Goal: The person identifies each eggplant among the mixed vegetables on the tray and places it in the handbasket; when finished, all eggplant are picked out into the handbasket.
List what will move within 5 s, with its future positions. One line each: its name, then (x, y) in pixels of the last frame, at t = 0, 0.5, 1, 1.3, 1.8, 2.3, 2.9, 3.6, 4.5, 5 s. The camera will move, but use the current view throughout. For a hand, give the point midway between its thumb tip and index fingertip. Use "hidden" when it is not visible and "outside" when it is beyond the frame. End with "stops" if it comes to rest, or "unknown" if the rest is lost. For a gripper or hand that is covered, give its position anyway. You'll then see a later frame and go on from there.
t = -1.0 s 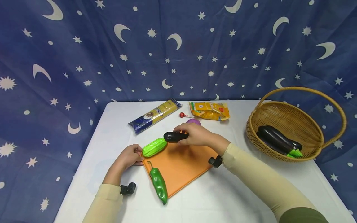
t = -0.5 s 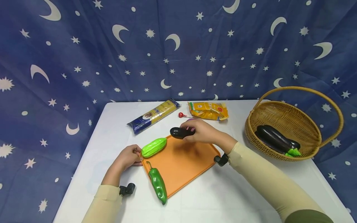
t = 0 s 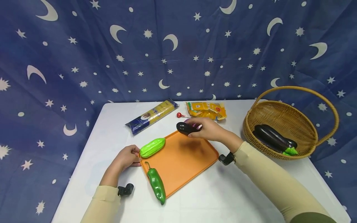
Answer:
dark purple eggplant: (189, 129) (195, 127) (200, 124) (204, 122) (212, 120) (222, 118) (233, 115) (247, 114) (266, 119) (267, 125)
right hand: (186, 130) (191, 127) (196, 122) (201, 121) (210, 116) (219, 114) (231, 110) (246, 108) (265, 112) (266, 119)

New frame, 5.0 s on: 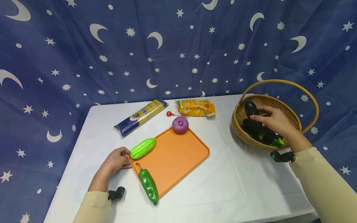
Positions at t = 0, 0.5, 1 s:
dark purple eggplant: (254, 118) (255, 123) (253, 128)
right hand: (253, 112) (252, 118) (249, 125)

